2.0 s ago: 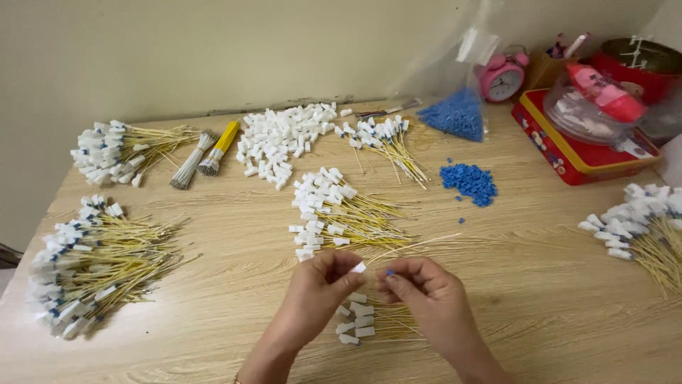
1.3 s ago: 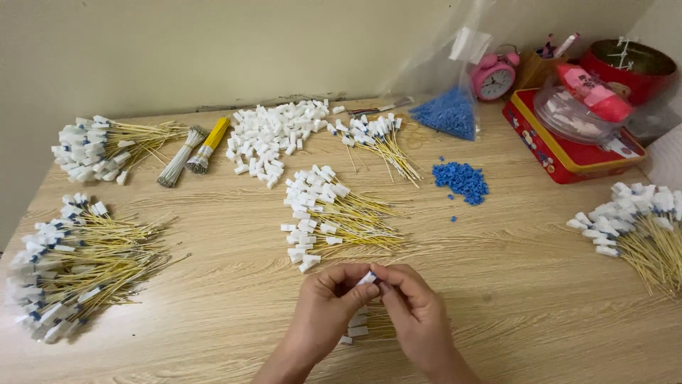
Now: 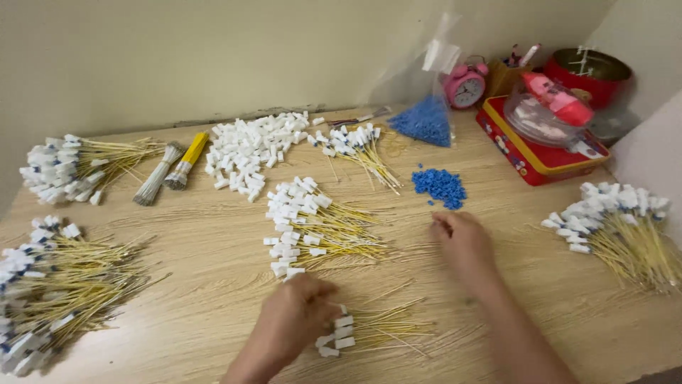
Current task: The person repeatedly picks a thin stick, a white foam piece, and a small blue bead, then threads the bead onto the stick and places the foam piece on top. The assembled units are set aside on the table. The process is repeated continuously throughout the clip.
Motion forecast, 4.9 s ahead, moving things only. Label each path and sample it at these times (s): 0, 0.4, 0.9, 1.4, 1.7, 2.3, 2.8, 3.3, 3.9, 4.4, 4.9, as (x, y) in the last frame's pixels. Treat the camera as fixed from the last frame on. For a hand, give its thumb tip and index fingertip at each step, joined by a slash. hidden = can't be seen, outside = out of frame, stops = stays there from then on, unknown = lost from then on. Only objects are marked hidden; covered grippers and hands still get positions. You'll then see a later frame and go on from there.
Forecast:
white-capped yellow wire piece: hidden hidden (316, 256) (347, 273) (349, 282) (353, 277) (336, 303) (331, 304) (331, 304) hidden hidden
small blue bead: (433, 214) (412, 230) (384, 252) (353, 276) hidden hidden hidden hidden hidden hidden hidden
white-capped yellow wire piece: hidden hidden hidden hidden hidden hidden hidden hidden (325, 259) (347, 277) (353, 279)
left hand: (334, 310)/(333, 287) (315, 256)/(315, 248) (321, 261)/(318, 249) (343, 284)/(350, 272) (354, 292)/(360, 275) (354, 283)/(363, 270) (340, 302)/(340, 282) (306, 244)/(308, 236) (325, 264)/(325, 252) (351, 285)/(355, 271) (354, 287)/(359, 275)
right hand: (434, 226)/(435, 216) (428, 224)/(431, 220) (415, 239)/(419, 237) (357, 278)/(351, 270) (358, 280)/(353, 271) (362, 286)/(355, 269) (427, 206)/(432, 201) (424, 202)/(433, 205) (370, 270)/(364, 263) (360, 276)/(353, 267) (368, 288)/(360, 271)

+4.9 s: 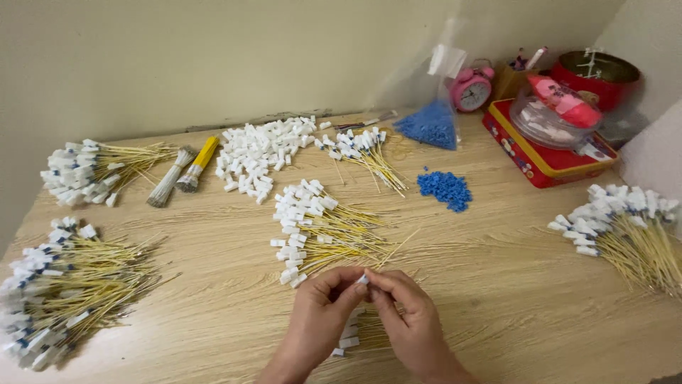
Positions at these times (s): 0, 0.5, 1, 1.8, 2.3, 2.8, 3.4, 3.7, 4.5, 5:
white-capped yellow wire piece: (362, 281) (343, 302) (343, 302) hidden hidden hidden hidden hidden hidden hidden
white-capped yellow wire piece: hidden hidden (316, 288) (336, 277) (306, 272) (351, 292) (357, 291) (357, 290) (343, 307) (343, 307)
left hand: (364, 289)/(368, 277) (323, 295)/(325, 280) (313, 293)/(311, 281) (332, 286)/(335, 269) (309, 283)/(307, 268) (338, 292)/(357, 304) (357, 301)/(364, 285) (357, 297)/(363, 284) (304, 293)/(301, 282) (302, 287)/(292, 281)
right hand: (377, 290)/(369, 273) (457, 213)/(456, 207) (449, 221)/(453, 217) (422, 260)/(420, 255) (351, 304)/(346, 296) (361, 295)/(354, 289) (367, 299)/(357, 285) (373, 300)/(361, 279) (455, 215)/(461, 213) (457, 223)/(460, 218)

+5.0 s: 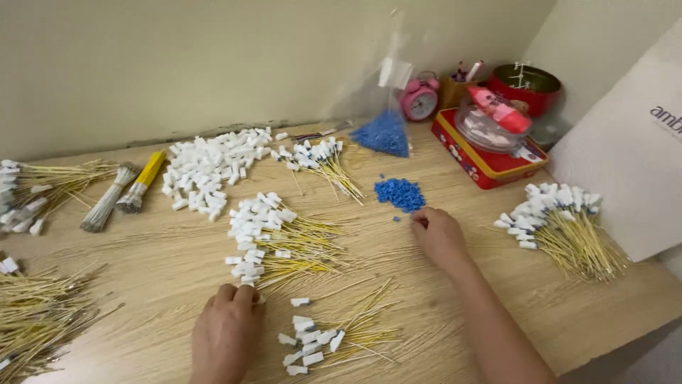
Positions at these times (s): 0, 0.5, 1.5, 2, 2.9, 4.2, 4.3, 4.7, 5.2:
white-capped yellow wire piece: (259, 299) (260, 293) (311, 307) (313, 303) (304, 310) (298, 312) (298, 312) hidden hidden
white-capped yellow wire piece: hidden hidden hidden hidden hidden (244, 286) (260, 297) (297, 313) (219, 324)
small blue bead: hidden hidden hidden hidden hidden (355, 280) (337, 295) (315, 310) (318, 320)
left hand: (261, 304)/(251, 298) (265, 304)/(264, 296) (321, 314)/(319, 297) (321, 309)/(321, 296) (294, 324)/(294, 311) (249, 306)/(245, 289) (267, 309)/(265, 292) (302, 325)/(299, 304) (227, 329)/(223, 311)
right hand: (414, 224)/(417, 219) (396, 220)/(402, 217) (320, 298)/(316, 295) (332, 315)/(315, 294) (415, 220)/(416, 214) (360, 287)/(355, 276) (345, 299)/(340, 290) (322, 316)/(316, 308) (323, 327)/(317, 316)

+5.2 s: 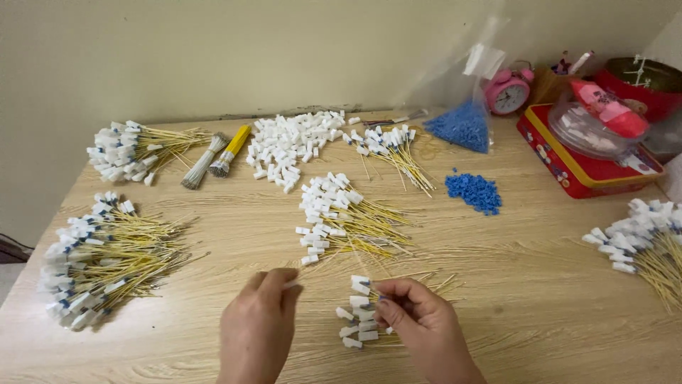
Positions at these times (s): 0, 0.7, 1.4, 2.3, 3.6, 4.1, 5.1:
white-capped yellow wire piece: (292, 283) (382, 287) (385, 291) hidden hidden hidden hidden
small blue bead: (378, 299) (391, 284) hidden hidden hidden hidden hidden
bunch of white-capped yellow wires: (370, 318) (370, 318) hidden (381, 309) (391, 131) (392, 129) (396, 147)
left hand: (298, 288)/(296, 272) (382, 299)/(387, 280) (385, 300)/(391, 284) (338, 287)/(345, 264) (368, 245)/(367, 206) (364, 241)/(363, 202) (324, 284)/(318, 250)
right hand: (383, 306)/(378, 295) (399, 287)/(394, 279) (396, 300)/(391, 281) (390, 335)/(383, 284) (394, 136)/(402, 129) (394, 164)/(402, 132) (485, 235)/(482, 226)

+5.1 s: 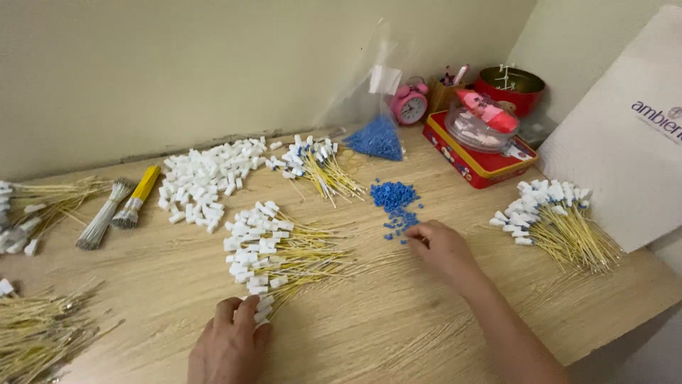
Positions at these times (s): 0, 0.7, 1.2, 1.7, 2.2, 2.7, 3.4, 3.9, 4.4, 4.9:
white-capped yellow wire piece: hidden hidden hidden hidden hidden (266, 266) (312, 315) (313, 334) (302, 367) (302, 367)
small blue bead: hidden hidden (362, 292) (357, 290) (348, 284) (333, 286) (317, 309) (320, 333) hidden hidden
left hand: (266, 326)/(254, 291) (262, 326)/(246, 310) (272, 279)/(264, 280) (269, 260)/(265, 248) (260, 248)/(261, 247) (267, 272)/(268, 256) (315, 324)/(316, 307) (314, 333)/(314, 317) (260, 262)/(260, 255) (274, 247)/(274, 245)
right hand: (414, 240)/(410, 232) (378, 239)/(382, 237) (371, 298)/(365, 293) (366, 294)/(359, 289) (356, 291)/(346, 282) (339, 293)/(332, 287) (323, 319)/(314, 305) (370, 275)/(367, 264) (390, 239)/(398, 239) (372, 272)/(374, 266)

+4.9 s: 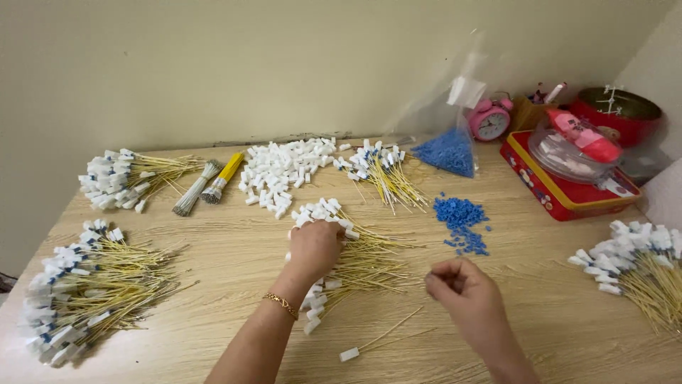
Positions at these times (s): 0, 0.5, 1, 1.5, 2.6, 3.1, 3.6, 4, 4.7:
white-capped yellow wire piece: (343, 230) (335, 236) (373, 300) (376, 301) (348, 348) stops
small blue bead: (429, 275) (405, 281) (379, 291) hidden hidden hidden hidden hidden hidden
white-capped yellow wire piece: hidden hidden hidden hidden (345, 228) (356, 243) (373, 293) (373, 295) (340, 340)
small blue bead: hidden hidden hidden hidden hidden (409, 282) (378, 290) hidden hidden
left hand: (336, 240)/(336, 238) (333, 247)/(339, 241) (371, 307)/(381, 295) (376, 314)/(382, 295) (349, 235)/(346, 232) (357, 248)/(353, 239) (375, 304)/(377, 291) (373, 303)/(378, 293) (339, 235)/(343, 226)
right hand: (430, 281)/(432, 276) (410, 289)/(404, 280) (384, 296)/(379, 290) (386, 311)/(379, 292) (455, 263)/(463, 265) (413, 288)/(411, 278) (383, 295)/(374, 284) (384, 311)/(374, 293) (455, 250)/(468, 252)

